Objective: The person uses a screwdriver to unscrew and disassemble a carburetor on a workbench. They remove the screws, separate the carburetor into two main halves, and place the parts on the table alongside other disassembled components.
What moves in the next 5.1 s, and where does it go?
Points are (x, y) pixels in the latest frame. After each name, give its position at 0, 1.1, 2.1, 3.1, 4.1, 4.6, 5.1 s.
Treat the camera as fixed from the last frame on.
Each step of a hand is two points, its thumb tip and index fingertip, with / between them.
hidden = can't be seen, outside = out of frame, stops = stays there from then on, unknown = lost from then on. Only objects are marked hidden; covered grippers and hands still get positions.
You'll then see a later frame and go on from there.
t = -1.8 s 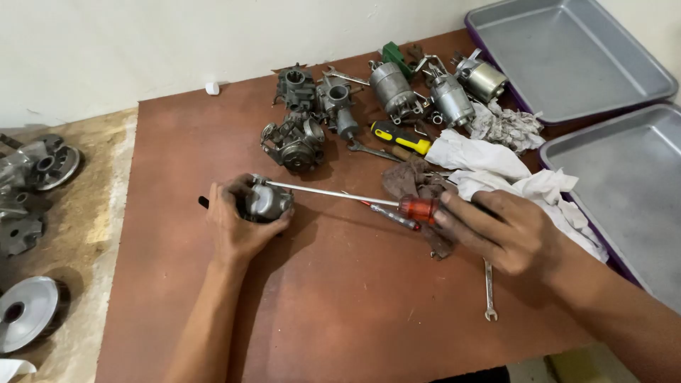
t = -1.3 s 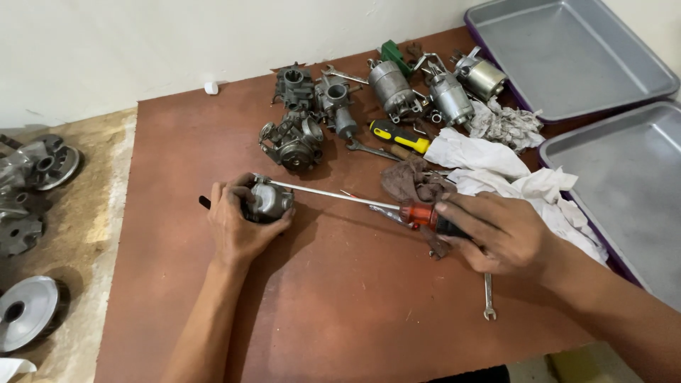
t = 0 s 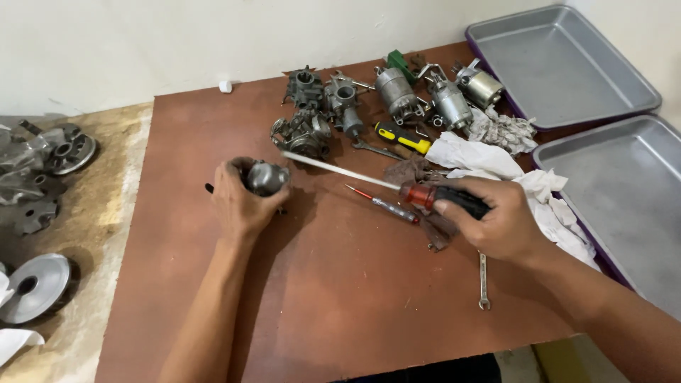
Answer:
long screwdriver with red and black handle: (386, 184) (354, 161) (350, 162) (347, 205) stops
grey carburetor with black lever: (262, 179) (244, 139) (246, 144) (253, 148) (257, 149) stops
left hand: (288, 184)/(250, 165) (257, 129)/(236, 123) (250, 133)/(240, 126) (249, 131)/(248, 127) (256, 135)/(254, 132) (250, 135)/(248, 128) (251, 138)/(249, 131)
right hand: (443, 205)/(440, 189) (399, 167)/(394, 147) (396, 169)/(389, 149) (398, 230)/(372, 216) (388, 233)/(400, 192) (393, 215)/(396, 203) (391, 235)/(394, 198)

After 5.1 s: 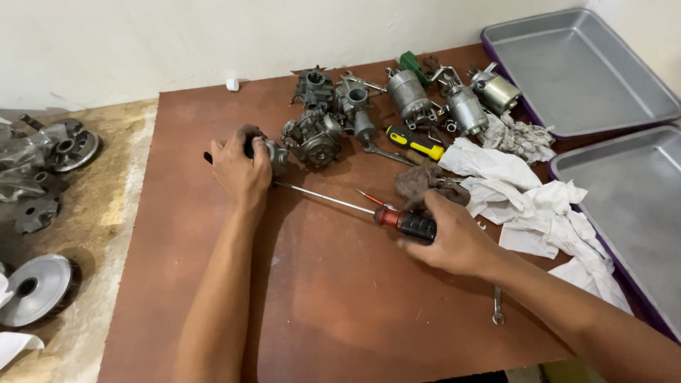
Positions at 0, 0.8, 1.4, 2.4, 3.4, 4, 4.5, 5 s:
long screwdriver with red and black handle: (363, 210) (359, 222) (358, 222) (355, 197) (365, 203) (365, 225) hidden hidden
grey carburetor with black lever: (264, 155) (261, 159) (262, 159) (258, 160) (260, 155) (255, 155) (247, 168) (249, 166)
left hand: (260, 140)/(258, 133) (254, 148)/(253, 140) (253, 151)/(252, 140) (244, 148)/(245, 138) (243, 143)/(244, 134) (234, 143)/(241, 137) (215, 152)/(218, 125) (184, 148)/(175, 121)
right hand: (405, 246)/(409, 208) (393, 251)/(400, 232) (395, 258)/(401, 225) (411, 221)/(409, 201) (418, 222)/(427, 207) (388, 247)/(399, 219) (259, 199)/(254, 144) (266, 183)/(270, 151)

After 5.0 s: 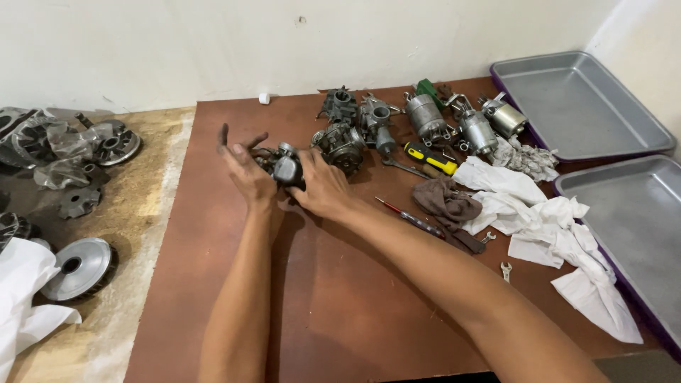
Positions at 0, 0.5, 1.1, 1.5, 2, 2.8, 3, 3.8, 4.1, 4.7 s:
grey carburetor with black lever: (283, 168) (281, 168) (273, 165) (277, 103) (291, 99) (284, 92) (324, 58) (538, 67) (532, 73) (539, 72)
left hand: (234, 145)/(226, 123) (179, 119)/(215, 93) (142, 110)/(185, 81) (113, 108)/(166, 86) (102, 104)/(154, 80) (101, 99)/(153, 79) (113, 102)/(154, 74) (194, 96)/(217, 93) (187, 97)/(216, 92) (167, 101)/(197, 82)
right hand: (294, 185)/(300, 157) (292, 188)/(297, 151) (286, 186)/(284, 141) (289, 112)/(275, 85) (296, 107)/(287, 83) (308, 106)/(274, 70) (357, 75)/(324, 39) (546, 90)/(542, 55) (538, 99)/(535, 59) (448, 99)/(446, 70)

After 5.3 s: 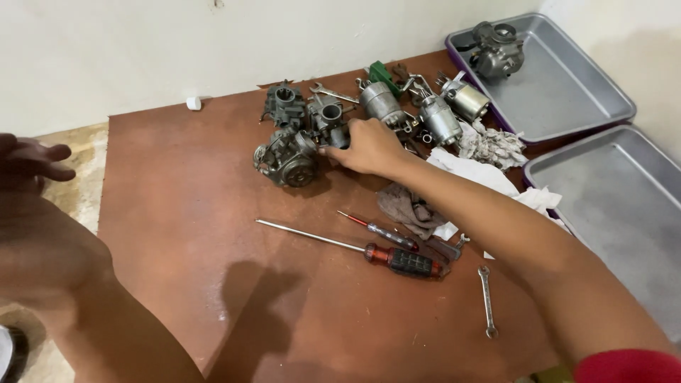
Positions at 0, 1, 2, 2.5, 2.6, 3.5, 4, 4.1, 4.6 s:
grey carburetor with tall cylindrical top: (330, 120) (356, 148) (357, 221) (339, 242) (337, 245) (319, 274) (323, 264) (325, 257) (351, 257)
left hand: outside/(18, 142) outside/(63, 130) (321, 177)/(342, 174) (291, 188)/(335, 181) (288, 187)/(331, 183) (302, 183)/(322, 214) (301, 184)/(309, 205) (290, 187)/(306, 204) (256, 191)/(314, 206)
right hand: (326, 152)/(360, 154) (386, 176)/(376, 149) (416, 222)/(406, 205) (382, 263)/(390, 243) (378, 265)/(386, 245) (329, 319)/(353, 290) (333, 317)/(350, 289) (339, 315)/(355, 292) (362, 296)/(363, 305)

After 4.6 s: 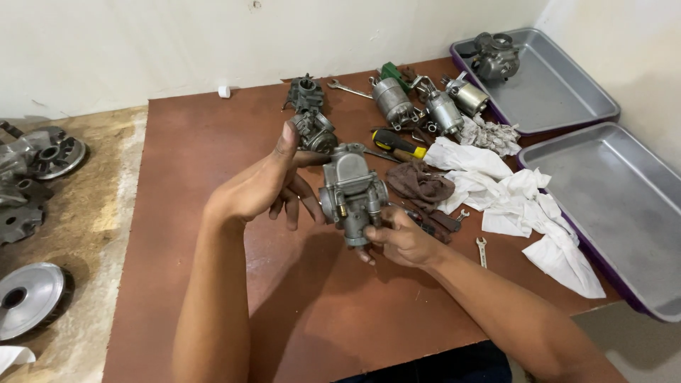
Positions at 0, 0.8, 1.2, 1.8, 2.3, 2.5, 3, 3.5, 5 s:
grey carburetor with tall cylindrical top: (352, 197) (352, 217) (349, 204) (343, 227) (340, 224) (335, 227) (329, 219) (322, 217) (301, 193)
left hand: (283, 124)/(322, 161) (278, 126)/(335, 184) (309, 145)/(329, 192) (339, 230)/(335, 190) (316, 215)/(332, 187) (314, 216)/(328, 193) (319, 213)/(328, 190) (311, 219)/(321, 190) (303, 222)/(298, 167)
right hand: (361, 227)/(360, 235) (374, 247)/(357, 242) (350, 240)/(349, 223) (337, 245)/(364, 230) (336, 248)/(364, 235) (334, 251)/(358, 238) (331, 248)/(347, 235) (364, 232)/(374, 214) (388, 231)/(382, 209)

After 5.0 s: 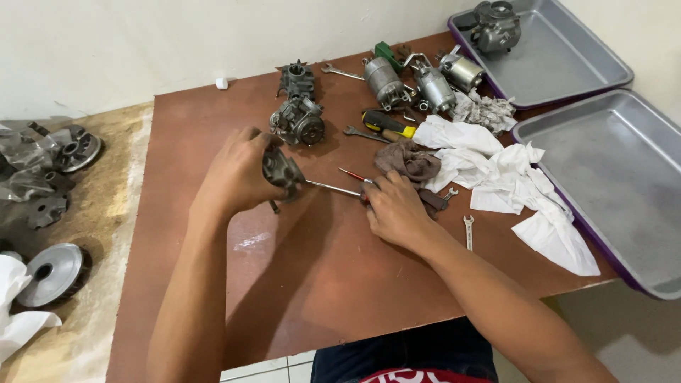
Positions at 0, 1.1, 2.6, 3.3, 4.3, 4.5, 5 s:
long screwdriver with red and black handle: (353, 194) (347, 196) (337, 170) (321, 117) (305, 79) (301, 63) (287, 79)
grey carburetor with tall cylindrical top: (281, 172) (258, 161) (247, 144) (227, 124) (215, 112) stops
left hand: (284, 200)/(278, 147) (266, 164)/(259, 147) (272, 165)/(229, 144) (260, 138)/(207, 113) (246, 120)/(200, 106) stops
right hand: (373, 209)/(367, 187) (370, 223)/(372, 204) (374, 209)/(361, 196) (353, 150)/(343, 137) (334, 117)/(329, 101) (310, 124)/(326, 91) (308, 130)/(314, 94)

